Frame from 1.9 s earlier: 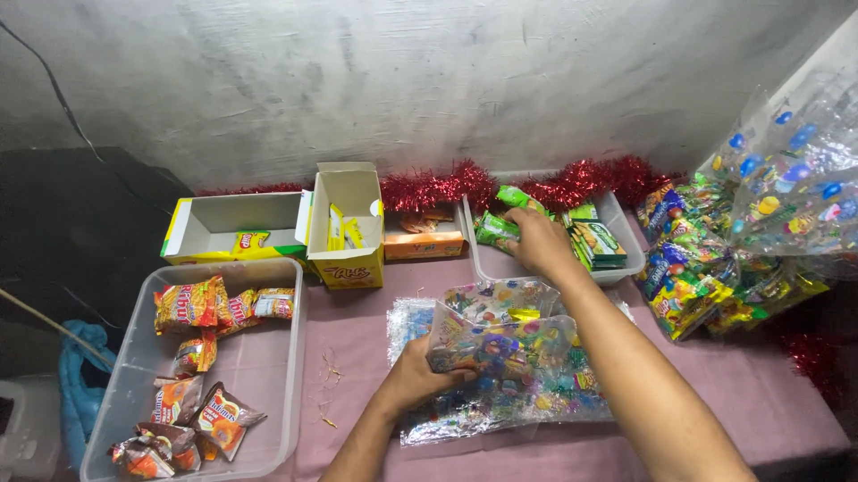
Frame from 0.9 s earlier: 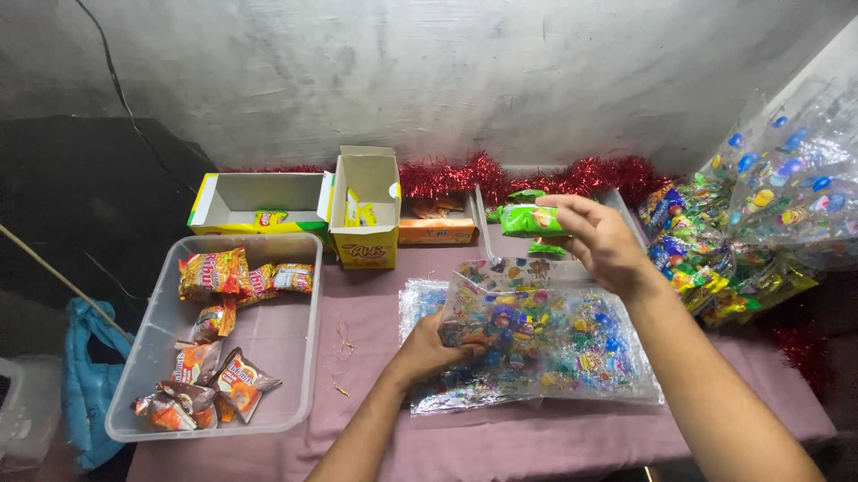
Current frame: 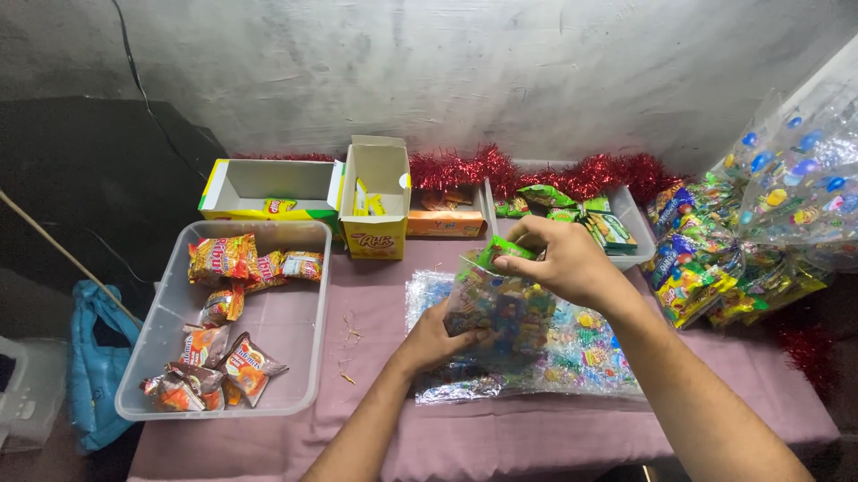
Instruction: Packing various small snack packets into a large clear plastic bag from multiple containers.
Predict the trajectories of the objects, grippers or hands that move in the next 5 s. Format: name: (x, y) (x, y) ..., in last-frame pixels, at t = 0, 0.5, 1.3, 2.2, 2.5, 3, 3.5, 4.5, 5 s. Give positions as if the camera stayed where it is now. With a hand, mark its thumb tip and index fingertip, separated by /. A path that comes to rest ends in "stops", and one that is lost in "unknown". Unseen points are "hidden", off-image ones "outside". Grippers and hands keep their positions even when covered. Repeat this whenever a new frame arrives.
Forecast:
clear plastic bag with colorful balloon print: (501, 313) (499, 319) (492, 314) (525, 314) (522, 317) (519, 317) (525, 324) (503, 335) (497, 332)
light green puffy snack packet: (501, 257) (482, 277) hidden hidden hidden hidden hidden hidden hidden
dark green flat Go Potato packet: (611, 230) (611, 230) (611, 230) (611, 230) hidden hidden hidden (569, 245) (530, 284)
left hand: (492, 336)/(479, 314) (486, 335)/(475, 315) (481, 325)/(473, 311) (512, 301)/(499, 298) (513, 304)/(497, 302) (509, 304)/(497, 304) (516, 311)/(500, 308) (495, 322)/(482, 298) (493, 334)/(484, 306)
right hand: (501, 267)/(505, 249) (492, 285)/(485, 277) (493, 271)/(483, 273) (567, 237)/(563, 217) (605, 235)/(610, 223) (603, 237)/(610, 233) (611, 234)/(615, 236) (573, 245)/(598, 193) (552, 298)/(549, 284)

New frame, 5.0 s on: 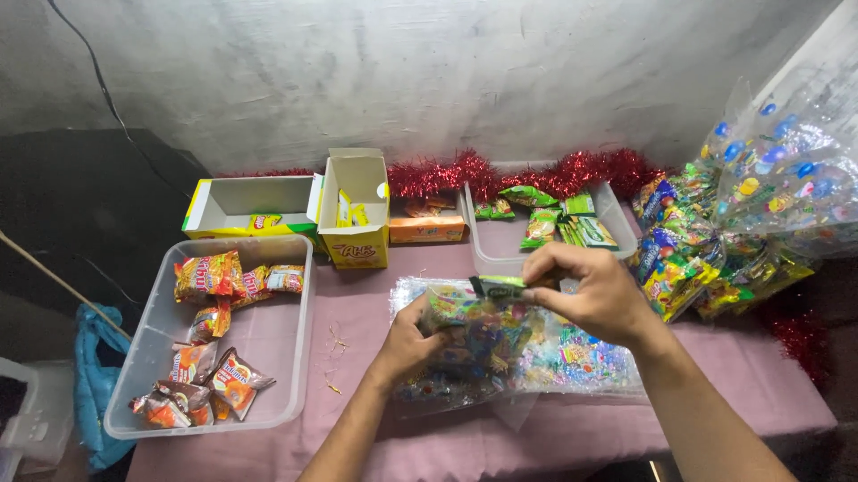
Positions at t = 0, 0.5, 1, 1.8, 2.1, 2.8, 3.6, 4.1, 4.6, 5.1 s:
clear plastic bag with colorful balloon print: (476, 337) (471, 338) (474, 340) (462, 336) (464, 334) (462, 279) (444, 308) (444, 317) (438, 322) (429, 321)
dark green flat Go Potato packet: (503, 288) (528, 268) hidden hidden hidden hidden hidden hidden hidden hidden
left hand: (471, 339)/(463, 311) (468, 343)/(460, 316) (462, 344)/(456, 315) (444, 321)/(443, 319) (444, 322)/(442, 315) (411, 317)/(416, 299) (420, 317)/(412, 309) (416, 326)/(401, 329) (422, 339)/(402, 297) (409, 325)/(399, 301)
right hand: (524, 301)/(519, 287) (545, 264)/(541, 252) (512, 302)/(506, 301) (511, 303)/(497, 304) (482, 323)/(482, 255) (514, 274)/(512, 276) (485, 304)/(479, 302) (484, 312)/(476, 301) (472, 318)/(468, 314) (483, 314)/(475, 329)

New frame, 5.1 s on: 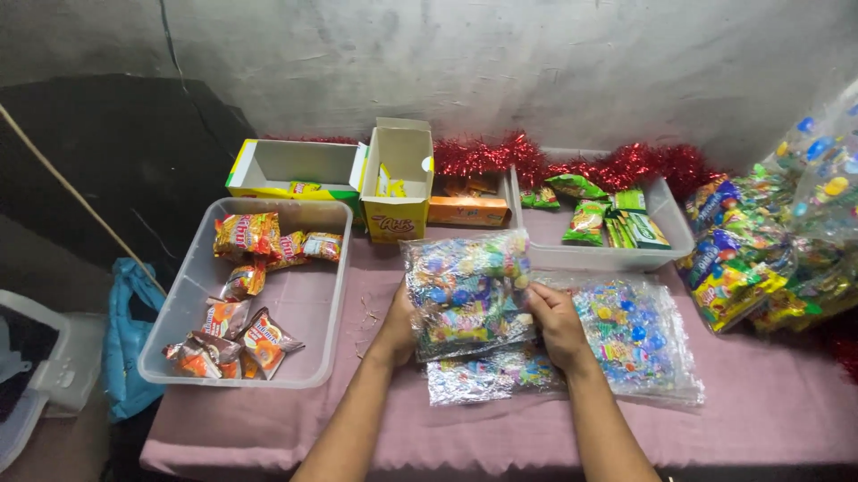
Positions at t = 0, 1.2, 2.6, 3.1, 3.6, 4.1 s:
clear plastic bag with colorful balloon print: (468, 295) (464, 292) (465, 294) (457, 273) (472, 294) (485, 314)
left hand: (448, 296)/(437, 272) (440, 291)/(434, 275) (452, 295)/(440, 274) (446, 292)/(420, 262) (448, 300)/(432, 266) (456, 318)/(442, 273)
right hand: (526, 293)/(516, 308) (527, 289)/(524, 294) (545, 280)/(552, 277) (515, 295)/(513, 307) (529, 288)/(523, 307) (535, 293)/(543, 263)

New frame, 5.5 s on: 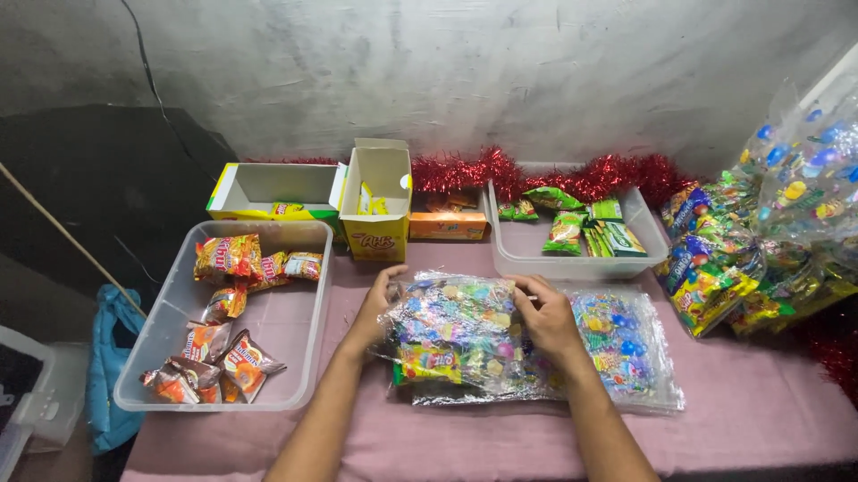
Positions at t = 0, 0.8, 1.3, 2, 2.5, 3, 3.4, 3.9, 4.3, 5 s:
clear plastic bag with colorful balloon print: (453, 329) (443, 328) (443, 320) (437, 305) (436, 305) (434, 305) (439, 306) (449, 315) stops
left hand: (419, 304)/(408, 271) (407, 297)/(376, 251) (405, 294)/(359, 250) (388, 283)/(350, 249) (402, 283)/(355, 246) (402, 284)/(354, 248) (402, 283)/(360, 246) (409, 289)/(373, 247) (406, 285)/(371, 247) (402, 284)/(371, 253)
right hand: (512, 294)/(502, 282) (504, 305)/(507, 278) (504, 306)/(508, 268) (502, 314)/(508, 272) (472, 322)/(488, 322) (487, 340)/(490, 318) (506, 287)/(492, 297) (507, 261)/(501, 287) (513, 267)/(504, 269) (510, 274)/(497, 271)

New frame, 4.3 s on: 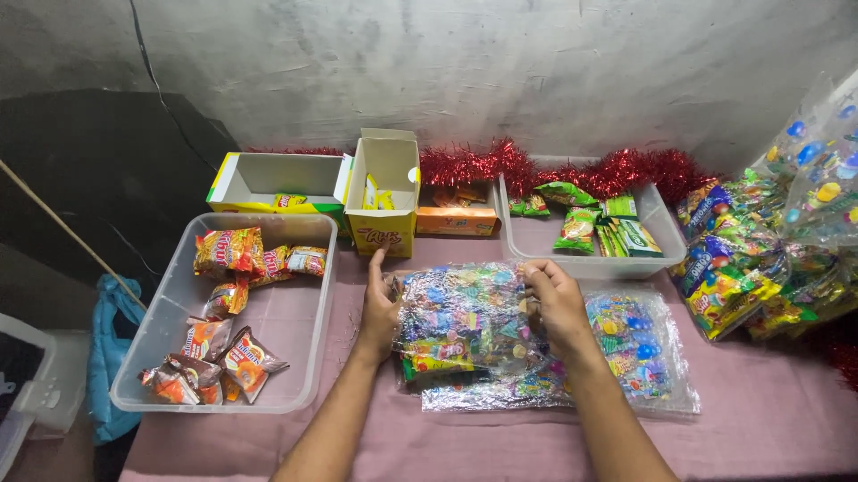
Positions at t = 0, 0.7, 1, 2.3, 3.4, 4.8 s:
right hand: (530, 271)/(521, 273) (527, 279)/(515, 276) (531, 282)/(533, 256) (530, 290)/(533, 279) (537, 288)/(530, 282) (548, 284)/(532, 276)

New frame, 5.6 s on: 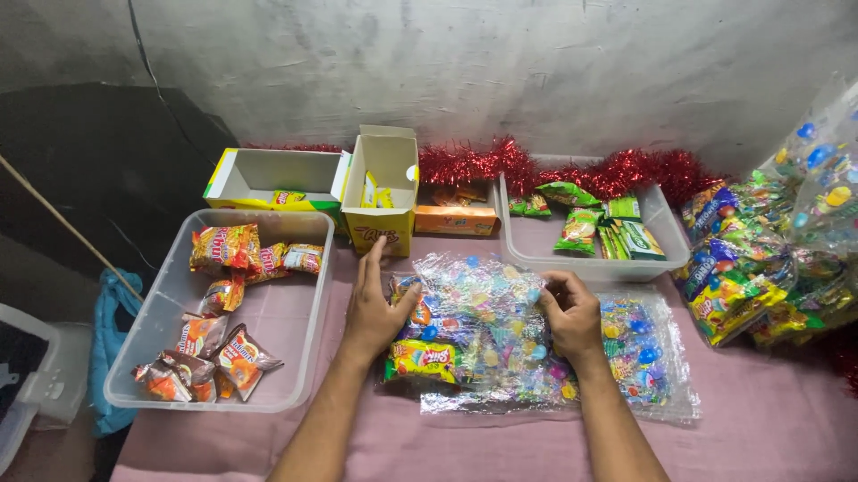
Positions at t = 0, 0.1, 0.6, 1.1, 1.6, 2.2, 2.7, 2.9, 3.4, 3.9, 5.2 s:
clear plastic bag with colorful balloon print: (469, 328) (472, 329) (476, 327) (473, 328) (473, 324) (474, 326) (478, 326) (479, 326) (481, 328) stops
left hand: (417, 290)/(384, 239) (419, 289)/(403, 249) (418, 286)/(432, 250) (430, 280)/(421, 252) (433, 280)/(434, 272) (439, 284)/(435, 276) (441, 293)/(441, 276) (440, 292)/(443, 273) (441, 291)/(444, 267) (440, 292)/(446, 273) (437, 293)/(442, 276)
right hand: (539, 291)/(538, 277) (542, 287)/(537, 278) (542, 283)/(531, 284) (539, 282)/(531, 277) (543, 291)/(540, 283) (546, 282)/(537, 290) (563, 278)/(543, 283) (555, 278)/(549, 289) (568, 275)/(549, 287) (598, 272)/(557, 264) (592, 276)/(584, 276)

